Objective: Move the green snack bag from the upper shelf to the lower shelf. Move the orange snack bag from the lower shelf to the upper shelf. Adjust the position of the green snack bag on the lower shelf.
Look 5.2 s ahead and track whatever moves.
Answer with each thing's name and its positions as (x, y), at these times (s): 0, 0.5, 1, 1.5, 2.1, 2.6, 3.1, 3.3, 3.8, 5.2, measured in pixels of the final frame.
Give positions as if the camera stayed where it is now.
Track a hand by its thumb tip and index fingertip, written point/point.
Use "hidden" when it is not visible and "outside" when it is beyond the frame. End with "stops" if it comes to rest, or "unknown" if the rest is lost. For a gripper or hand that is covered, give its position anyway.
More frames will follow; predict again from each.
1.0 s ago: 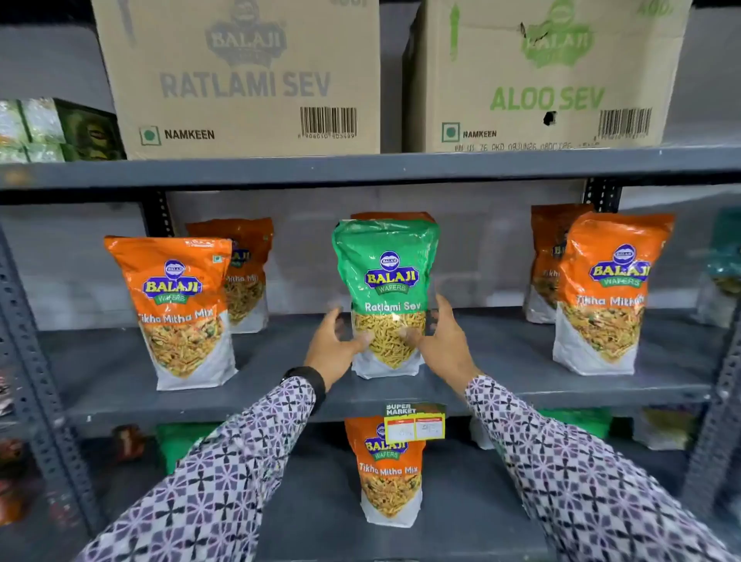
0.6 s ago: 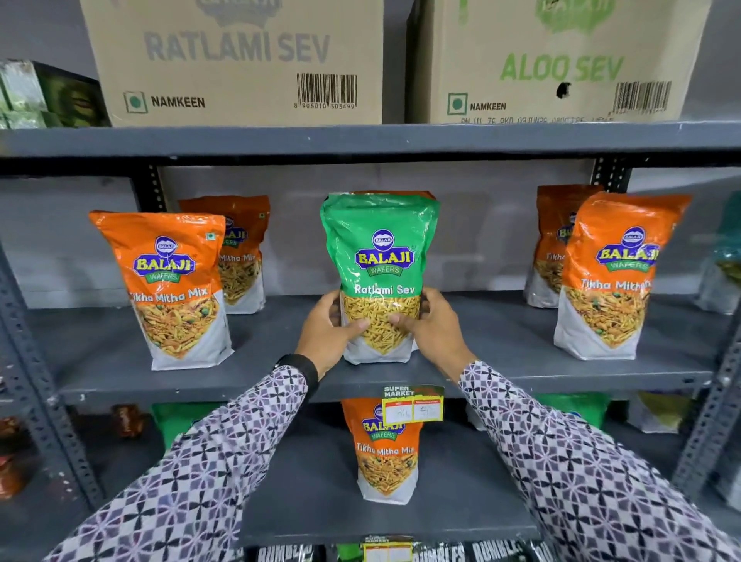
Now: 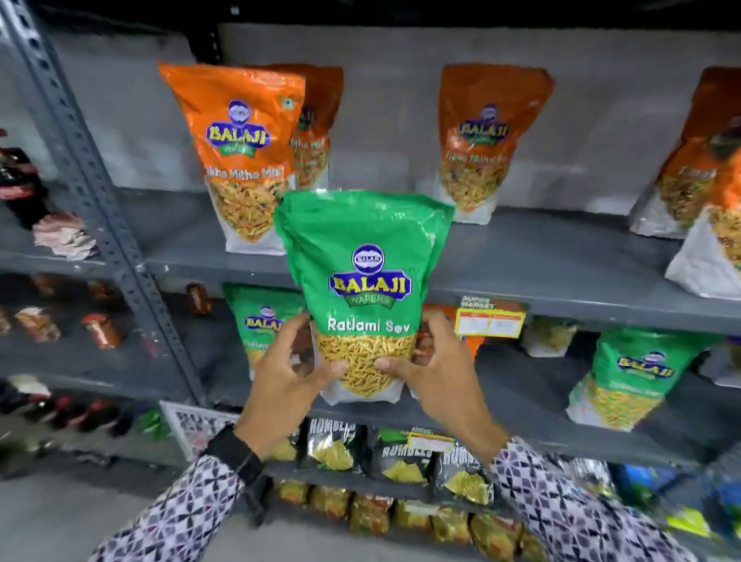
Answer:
green Ratlami Sev snack bag: (365, 299) (352, 351) (353, 350) (360, 355) (360, 355) (360, 355) (360, 355) (360, 355) (360, 355) (378, 347)
orange Tikha Mitha Mix snack bag: (461, 336) (461, 336) (461, 336) (461, 336) (469, 371) (490, 446) (508, 185) (493, 157) (477, 173) (475, 201)
left hand: (346, 366)/(325, 318) (340, 392)/(327, 362) (340, 387)/(323, 362) (430, 386)/(404, 356) (446, 407)/(442, 399) (453, 483)/(445, 462) (463, 250)/(461, 230) (460, 211)/(460, 193) (455, 232)/(453, 202) (372, 381)/(363, 365)
right hand: (375, 363)/(402, 327) (358, 391)/(377, 366) (362, 386)/(377, 358) (448, 382)/(480, 359) (470, 414)/(482, 401) (496, 495)/(507, 474) (519, 264)/(528, 236) (506, 217)/(512, 198) (498, 222)/(501, 208) (388, 389)/(396, 367)

